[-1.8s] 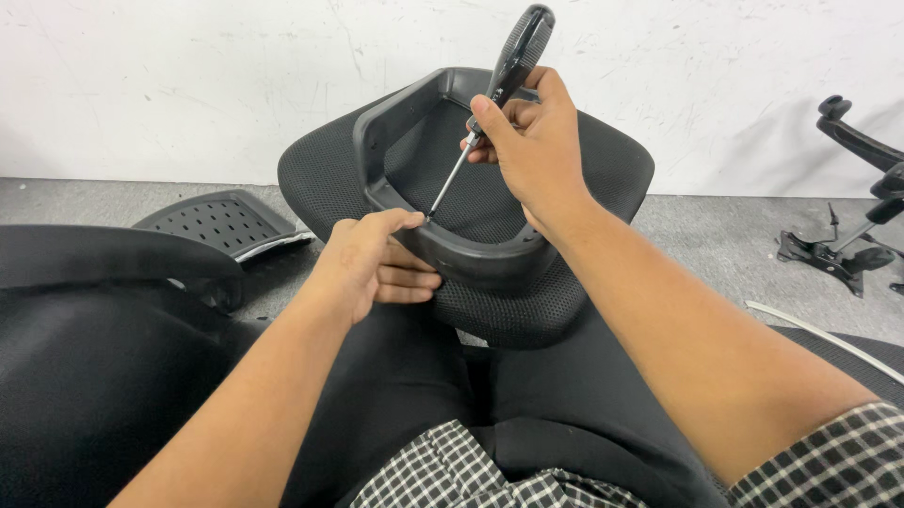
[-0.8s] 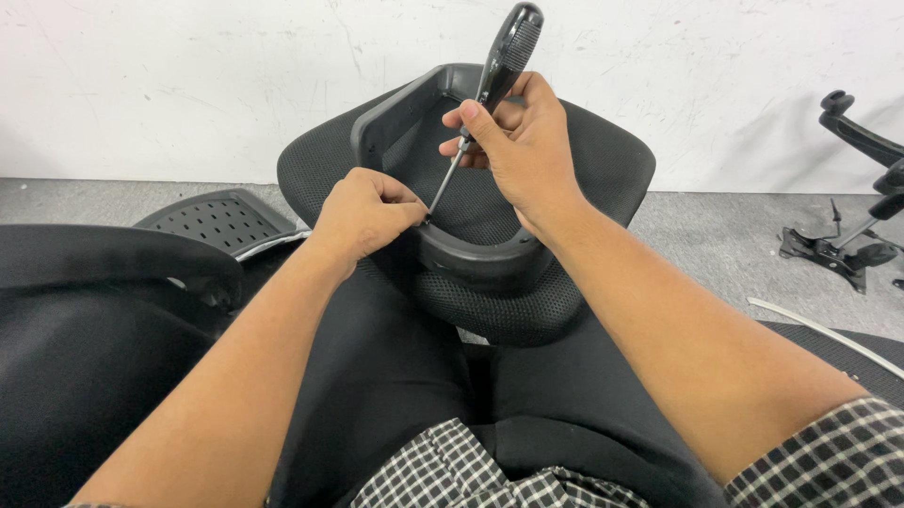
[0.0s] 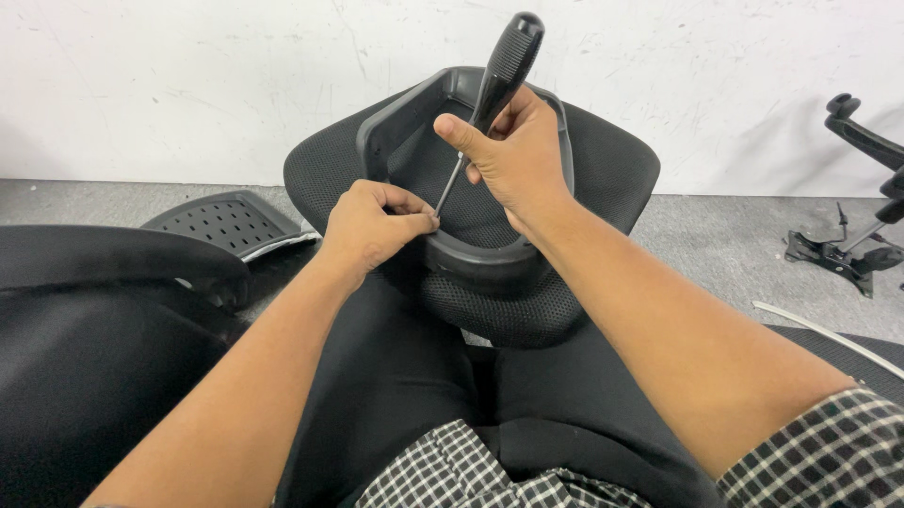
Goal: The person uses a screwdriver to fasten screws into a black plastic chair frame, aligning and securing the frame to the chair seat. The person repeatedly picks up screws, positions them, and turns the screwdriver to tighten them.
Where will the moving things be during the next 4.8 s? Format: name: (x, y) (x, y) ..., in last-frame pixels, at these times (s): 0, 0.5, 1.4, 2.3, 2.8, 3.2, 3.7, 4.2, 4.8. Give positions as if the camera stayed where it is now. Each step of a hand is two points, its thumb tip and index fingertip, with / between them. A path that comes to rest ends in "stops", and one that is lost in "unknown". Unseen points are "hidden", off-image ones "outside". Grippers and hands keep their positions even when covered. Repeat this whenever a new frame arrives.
black-handled screwdriver: (489, 104) (481, 101) (479, 109) (468, 98) (473, 102) (476, 99) (464, 98) stops
left hand: (432, 223)/(430, 221) (437, 228)/(426, 221) (439, 232)/(428, 224) (450, 221)/(427, 223) (442, 218)/(429, 222) (442, 213)/(424, 220) (457, 234)/(423, 224) (459, 256)/(429, 222) (458, 252)/(430, 221)
right hand: (441, 121)/(477, 123) (454, 119)/(446, 112) (445, 132)/(451, 133) (463, 125)/(443, 114) (467, 118)/(449, 104) (491, 68)/outside (479, 54)/outside (443, 43)/outside (465, 40)/outside

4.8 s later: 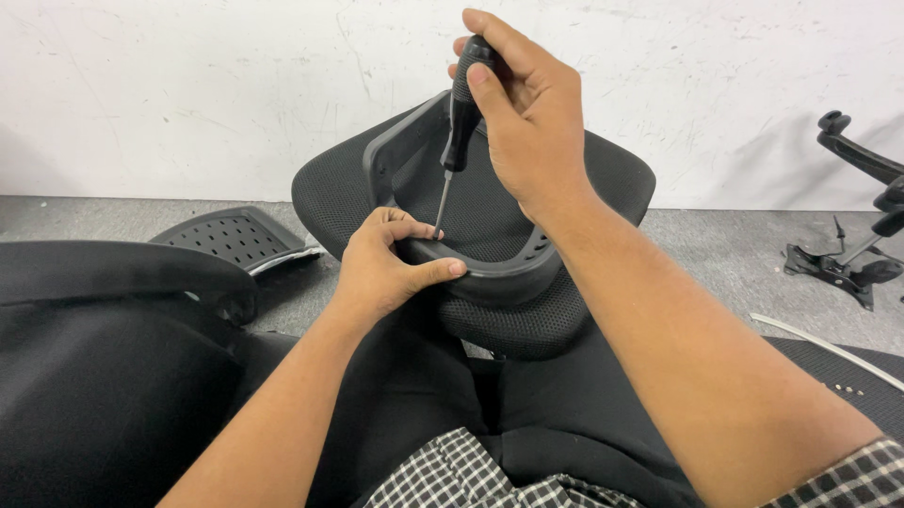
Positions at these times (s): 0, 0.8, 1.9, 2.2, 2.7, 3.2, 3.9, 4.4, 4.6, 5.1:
left hand: (462, 270)/(434, 239) (461, 272)/(435, 241) (460, 274)/(436, 244) (462, 278)/(439, 243) (461, 276)/(438, 243) (460, 277)/(437, 242) (459, 287)/(436, 243) stops
right hand: (469, 71)/(466, 15) (471, 77)/(464, 27) (440, 83)/(450, 34) (448, 70)/(452, 27) (447, 80)/(451, 39) (459, 68)/(458, 30) (461, 61)/(457, 22) (487, 62)/(462, 29) (490, 66)/(471, 29) (473, 71)/(458, 35)

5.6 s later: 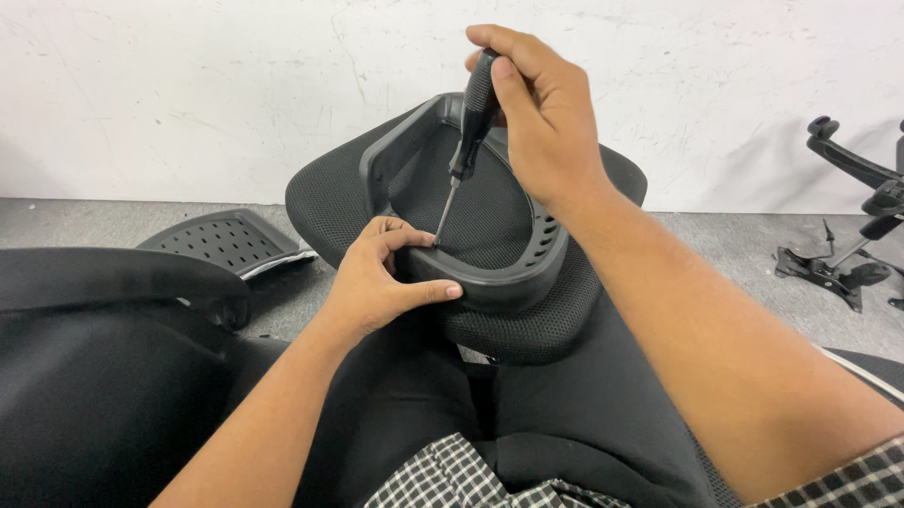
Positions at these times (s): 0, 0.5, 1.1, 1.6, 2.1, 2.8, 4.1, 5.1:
black-handled screwdriver: (470, 133) (464, 134) (458, 132) (461, 132) (465, 138) (465, 136) (459, 133) (506, 121)
left hand: (457, 294)/(432, 248) (454, 294)/(431, 246) (440, 284)/(430, 244) (447, 277)/(432, 246) (445, 282)/(433, 249) (459, 302)/(430, 248) (449, 298)/(433, 247) (435, 256)/(391, 214)
right hand: (497, 69)/(471, 41) (472, 73)/(461, 29) (451, 81)/(450, 30) (477, 91)/(468, 43) (462, 93)/(462, 45) (452, 94)/(458, 39) (444, 96)/(450, 34) (511, 93)/(544, 13)

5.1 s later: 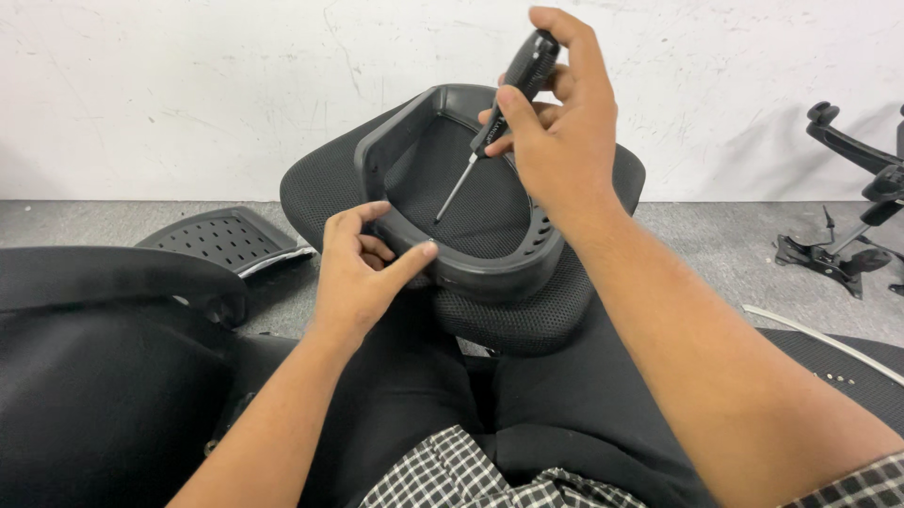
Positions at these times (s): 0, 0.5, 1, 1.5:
black-handled screwdriver: (501, 116) (518, 157) (503, 140) (472, 133)
left hand: (433, 253)/(388, 211) (408, 224)/(389, 241) stops
right hand: (506, 88)/(538, 5) (530, 124)/(575, 84) (507, 110)/(542, 42) (475, 95)/(487, 25)

